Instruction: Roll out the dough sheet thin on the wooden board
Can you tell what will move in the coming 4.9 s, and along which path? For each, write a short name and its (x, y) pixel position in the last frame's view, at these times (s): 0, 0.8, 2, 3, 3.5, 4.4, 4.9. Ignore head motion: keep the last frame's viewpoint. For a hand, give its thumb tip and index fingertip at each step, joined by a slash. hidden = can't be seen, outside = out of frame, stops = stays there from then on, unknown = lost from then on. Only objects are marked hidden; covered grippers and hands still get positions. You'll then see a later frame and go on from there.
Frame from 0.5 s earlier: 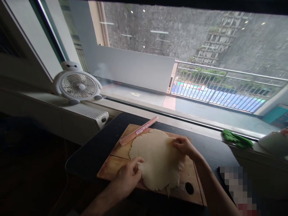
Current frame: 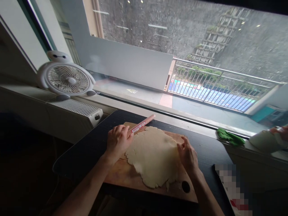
wooden rolling pin with red label: (136, 128) (145, 141) (144, 141) (161, 149) (166, 145) (173, 143) (171, 146)
left hand: (133, 136)/(131, 131) (136, 147)/(139, 141) (139, 144)/(142, 137) (158, 141)/(162, 136) (165, 136)/(168, 133) (177, 133)/(176, 129) (173, 139)/(175, 131)
right hand: (180, 145)/(182, 139) (171, 152)/(172, 142) (158, 122)/(158, 117) (178, 165)/(176, 154) (181, 162)/(180, 151) (187, 160)/(186, 151) (185, 166)/(185, 154)

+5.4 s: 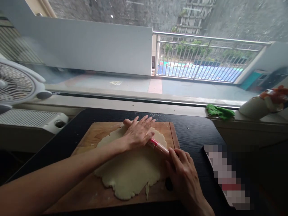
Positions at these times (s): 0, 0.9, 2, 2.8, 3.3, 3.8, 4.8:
wooden rolling pin with red label: (151, 141) (152, 136) (150, 141) (155, 138) (149, 146) (157, 139) (153, 148)
left hand: (154, 133)/(156, 121) (151, 123)/(151, 117) (149, 126)/(147, 119) (155, 122)/(153, 117) (146, 134)/(145, 125) (174, 130)/(172, 122) (166, 142)/(164, 130)
right hand: (171, 161)/(169, 148) (175, 153)/(174, 143) (175, 159)/(175, 147) (179, 159)/(178, 148) (177, 172)/(175, 157) (188, 166)/(185, 155) (183, 176)/(184, 159)

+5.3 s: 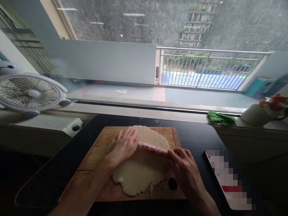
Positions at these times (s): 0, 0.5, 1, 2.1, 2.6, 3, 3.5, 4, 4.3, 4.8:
wooden rolling pin with red label: (144, 147) (139, 146) (123, 148) (110, 150) (114, 164) (111, 153) (136, 140) (132, 148) (132, 148) (138, 148)
left hand: (139, 137)/(139, 130) (129, 142)/(131, 132) (109, 158)/(114, 148) (79, 176)/(86, 161) (93, 178)/(98, 163) (89, 169)/(96, 156) (137, 124)/(136, 125) (130, 134)/(130, 128) (135, 130)/(136, 128) (147, 128)/(145, 122)
right hand: (172, 159)/(167, 153) (156, 144)/(157, 148) (136, 127)/(138, 121) (119, 123)/(122, 119) (131, 142)/(129, 139) (123, 131)/(124, 126) (147, 153)/(147, 145) (147, 166)/(148, 155) (145, 173)/(145, 161) (146, 167)/(144, 153)

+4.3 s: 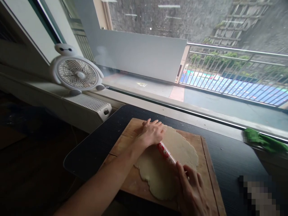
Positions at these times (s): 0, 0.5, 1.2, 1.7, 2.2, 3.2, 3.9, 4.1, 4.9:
wooden rolling pin with red label: (162, 147) (166, 148) (166, 149) (151, 152) (147, 153) (152, 154) (152, 176) (159, 160) (154, 169)
left hand: (165, 129)/(164, 126) (177, 129)/(173, 122) (177, 130)/(174, 124) (153, 137)/(153, 129) (150, 140)/(151, 130) (153, 158)/(156, 148) (147, 168)/(153, 154) (156, 154)/(157, 143) (154, 172)/(160, 157)
right hand: (176, 179)/(177, 166) (177, 173)/(176, 157) (178, 181)/(176, 160) (165, 186)/(158, 165) (160, 195)/(153, 173) (189, 192)/(191, 171) (178, 190)/(179, 169) (182, 155)/(184, 144) (181, 174)/(183, 157)

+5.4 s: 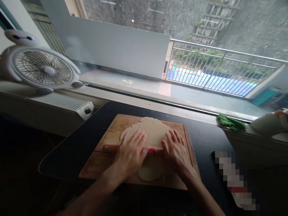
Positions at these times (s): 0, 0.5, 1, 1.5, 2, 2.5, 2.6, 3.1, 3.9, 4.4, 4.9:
wooden rolling pin with red label: (143, 150) (144, 141) (144, 141) (170, 147) (169, 151) (169, 151) (169, 145) (170, 144) (169, 136) (178, 138) (178, 141)
left hand: (146, 150)/(147, 136) (150, 137)/(149, 124) (136, 135)/(134, 136) (171, 132)/(168, 133) (171, 145)/(171, 134) (170, 140)/(169, 130) (170, 133)/(169, 126) (151, 115)/(147, 117) (149, 120)/(150, 121) (143, 124)/(137, 126) (148, 119)/(145, 121)
right hand: (164, 144)/(166, 134) (165, 131)/(168, 126) (165, 133)/(166, 131) (190, 139)/(189, 142) (190, 151)/(190, 143) (190, 148)/(189, 141) (190, 140)/(188, 137) (163, 136)/(165, 140) (161, 122)/(163, 117) (168, 129)/(168, 135) (157, 119)/(156, 118)

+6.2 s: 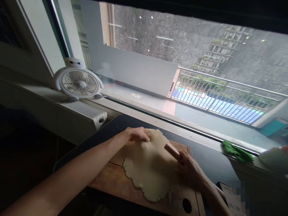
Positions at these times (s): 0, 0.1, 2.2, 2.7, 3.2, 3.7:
wooden rolling pin with red label: (191, 169) (194, 166) (178, 148) (179, 152) (177, 153) (177, 154)
pale dough sheet: (151, 164) (139, 151) (155, 161) (155, 166) (149, 166) (147, 162)
left hand: (150, 143)/(150, 141) (134, 139)/(133, 139) (143, 143)/(143, 144) (149, 140)/(145, 143) (142, 138)/(140, 142) (143, 135)/(143, 138)
right hand: (181, 163)/(179, 160) (183, 160)/(181, 157) (157, 131)/(159, 128) (161, 135)/(163, 141) (158, 137)/(159, 137) (159, 134)/(160, 130)

